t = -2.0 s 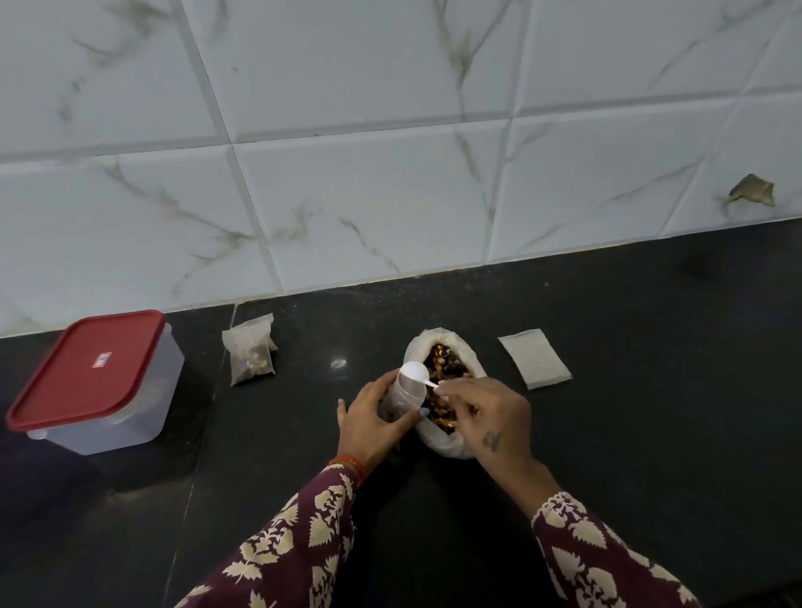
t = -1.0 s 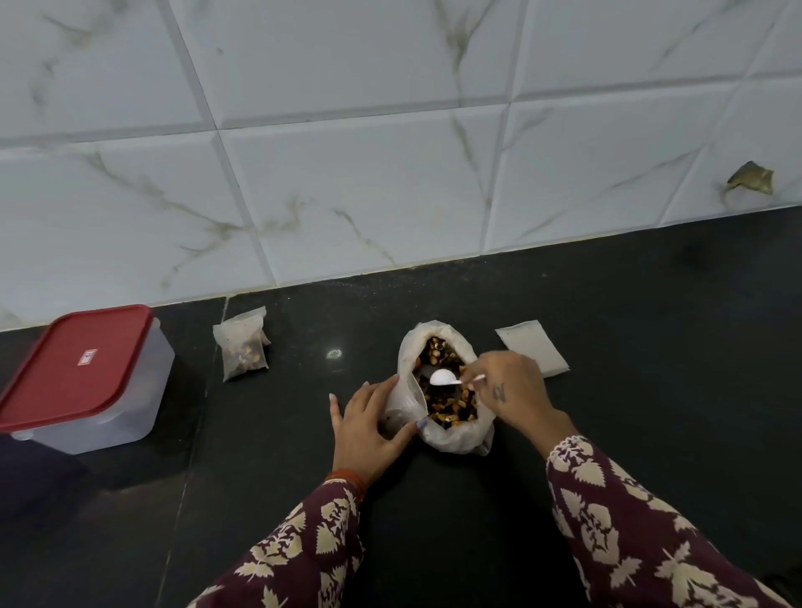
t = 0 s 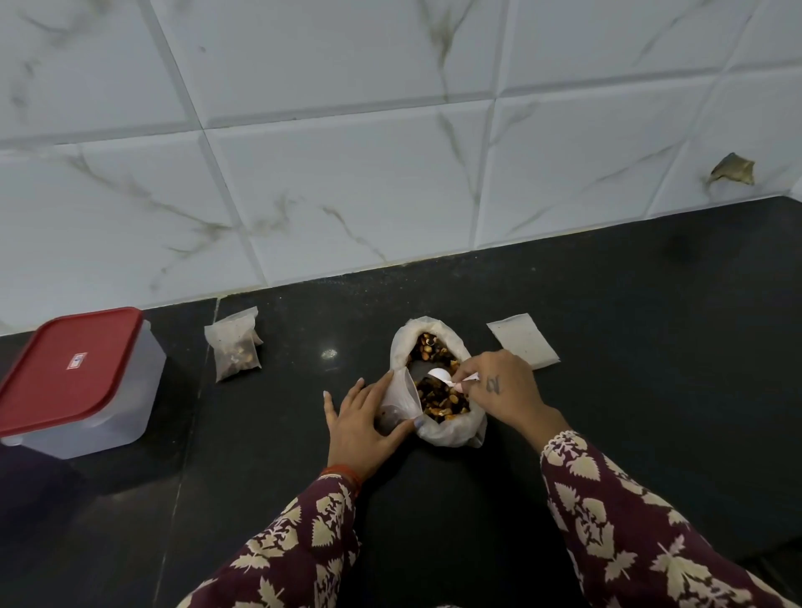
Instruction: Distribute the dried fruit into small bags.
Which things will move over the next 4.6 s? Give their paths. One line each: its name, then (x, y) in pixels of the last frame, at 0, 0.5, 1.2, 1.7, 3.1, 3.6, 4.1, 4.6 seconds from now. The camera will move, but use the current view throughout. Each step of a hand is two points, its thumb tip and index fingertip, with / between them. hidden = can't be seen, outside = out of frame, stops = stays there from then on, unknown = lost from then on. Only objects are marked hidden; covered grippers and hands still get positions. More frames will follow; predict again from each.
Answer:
small white plastic spoon: (452, 381) (451, 390) (457, 367) (409, 379) (468, 391) stops
small translucent pouch: (399, 400) (400, 401) (393, 389) (389, 391) (377, 395) (357, 398) (350, 401) (349, 403)
left hand: (418, 419)/(390, 368) (418, 419)/(392, 368) (420, 399)/(391, 361) (417, 395)/(393, 365) (402, 412)/(382, 370) (333, 382)/(340, 378) (328, 373)/(336, 372) (335, 377)/(339, 379)
right hand: (455, 380)/(449, 375) (462, 392)/(457, 387) (469, 373)/(466, 366) (431, 385)/(420, 378) (393, 390)/(391, 389) (372, 377)/(365, 371) (354, 377)/(355, 375) (346, 374)/(347, 377)

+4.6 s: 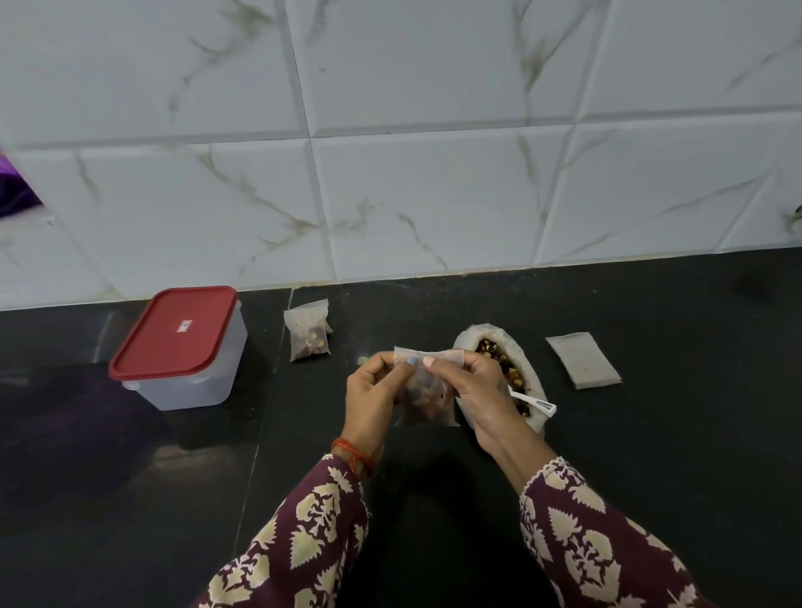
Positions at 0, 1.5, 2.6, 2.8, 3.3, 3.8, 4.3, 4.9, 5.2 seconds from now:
small translucent pouch: (425, 387) (404, 399) (353, 434) (331, 411) (302, 352) stops
left hand: (414, 362)/(419, 364) (381, 373)/(396, 373) (325, 394)/(341, 408) (299, 373)/(317, 387) (265, 306)/(294, 329) (286, 321)/(296, 330) (414, 325)/(394, 294) (586, 358)/(552, 314) (594, 366)/(555, 330)
right hand: (425, 361)/(423, 365) (423, 371)/(409, 376) (371, 409)/(361, 414) (352, 381)/(346, 387) (319, 313)/(310, 332) (338, 328)/(340, 331) (429, 330)/(432, 294) (593, 353)/(611, 322) (592, 360)/(605, 347)

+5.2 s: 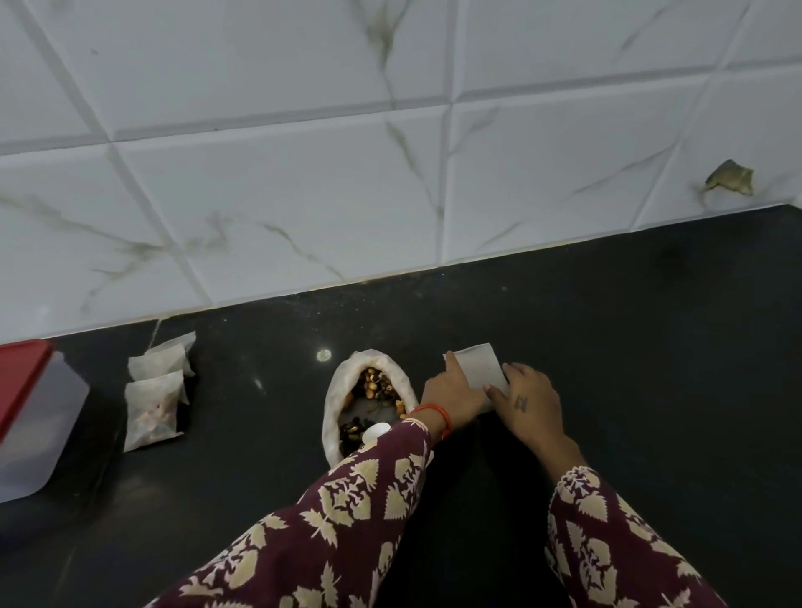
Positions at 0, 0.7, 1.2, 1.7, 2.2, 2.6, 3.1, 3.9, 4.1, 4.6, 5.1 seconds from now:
small white plastic spoon: (381, 434) (381, 434) (381, 434) (381, 434) (381, 434) (381, 434) (381, 434) (381, 434) (392, 441) (407, 419) (383, 401)
small translucent pouch: (481, 371) (460, 351) (312, 419) (254, 465) (260, 458) (267, 458) (265, 462) (283, 457) (293, 457) (311, 458) (313, 454)
left hand: (483, 392)/(447, 349) (459, 359)/(431, 333) (341, 419)/(312, 397) (280, 468)/(254, 412) (289, 480)/(251, 401) (302, 483)/(269, 401) (299, 489)/(278, 414) (305, 488)/(290, 417) (313, 490)/(298, 422) (328, 487)/(313, 423) (331, 480)/(315, 419)
right hand: (487, 381)/(505, 360) (468, 361)/(484, 335) (320, 433)/(329, 412) (294, 424)/(284, 417) (259, 429)/(263, 420) (277, 438)/(255, 446) (275, 458)/(247, 451) (328, 422)/(327, 402) (385, 423)/(390, 408) (406, 423)/(406, 410) (380, 406)/(381, 395)

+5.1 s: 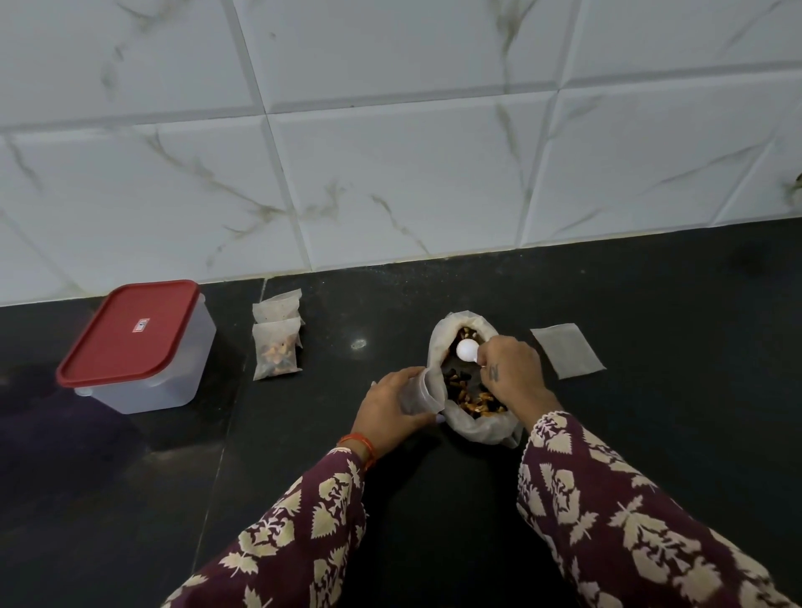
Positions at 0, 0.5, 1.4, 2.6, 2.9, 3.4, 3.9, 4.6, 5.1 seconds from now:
small white plastic spoon: (477, 357) (479, 345) (480, 353) (476, 367) (467, 373) (492, 381) (490, 385) (483, 391) (494, 374)
right hand: (480, 359)/(478, 351) (483, 351)/(481, 348) (485, 358)/(480, 354) (484, 368)/(478, 367) (472, 375)/(466, 371) (496, 379)/(494, 378) (494, 381)/(494, 387) (484, 389)/(486, 387) (497, 373)/(498, 372)

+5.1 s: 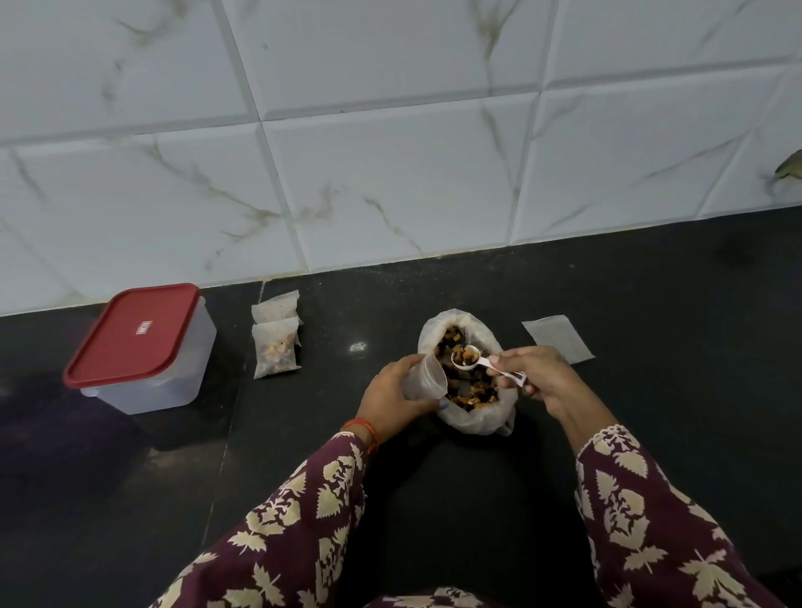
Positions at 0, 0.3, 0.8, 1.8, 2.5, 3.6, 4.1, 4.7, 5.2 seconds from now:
small white plastic spoon: (485, 362) (453, 359) (435, 359) (474, 355) (486, 368) (470, 379) (470, 383) (478, 372) (446, 359)
left hand: (446, 400)/(424, 351) (446, 391)/(427, 351) (445, 380)/(423, 349) (439, 395)/(419, 359) (451, 401)/(426, 357) (449, 403)/(424, 359) (449, 403)/(427, 360) (448, 398)/(428, 358) (444, 383)/(428, 357)
right hand: (489, 362)/(490, 362) (459, 361)/(456, 354) (461, 360)/(444, 356) (484, 356)/(474, 345) (489, 371)/(482, 358) (478, 384)/(472, 376) (478, 384)/(472, 381) (489, 377)/(482, 374) (453, 361)/(444, 353)

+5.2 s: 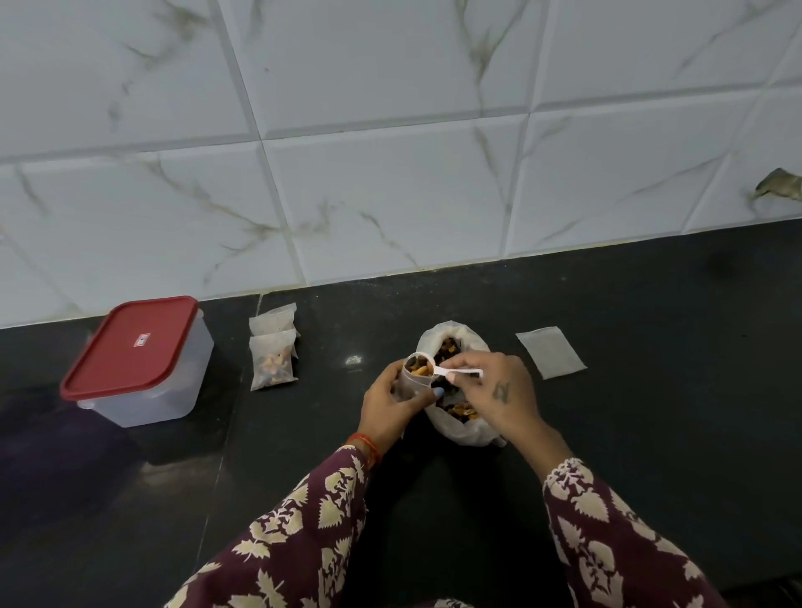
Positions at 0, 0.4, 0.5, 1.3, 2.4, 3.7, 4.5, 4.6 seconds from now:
small white plastic spoon: (441, 370) (429, 372) (434, 369) (455, 393) (468, 400) (465, 399) (473, 377) (470, 370)
small translucent pouch: (414, 384) (410, 387) (411, 385) (411, 398) (420, 404) (421, 403) (418, 396) (417, 394)
left hand: (439, 394)/(423, 368) (435, 393)/(418, 367) (435, 394)/(419, 368) (433, 411)/(420, 376) (440, 422)/(421, 378) (438, 420)/(422, 380) (446, 411)/(424, 374) (448, 407)/(424, 372)
right hand: (448, 371)/(440, 364) (455, 378)/(440, 374) (451, 374)/(440, 365) (471, 385)/(457, 379) (475, 393)/(472, 392) (475, 401)/(468, 399) (482, 387)/(476, 378) (479, 380)/(473, 370)

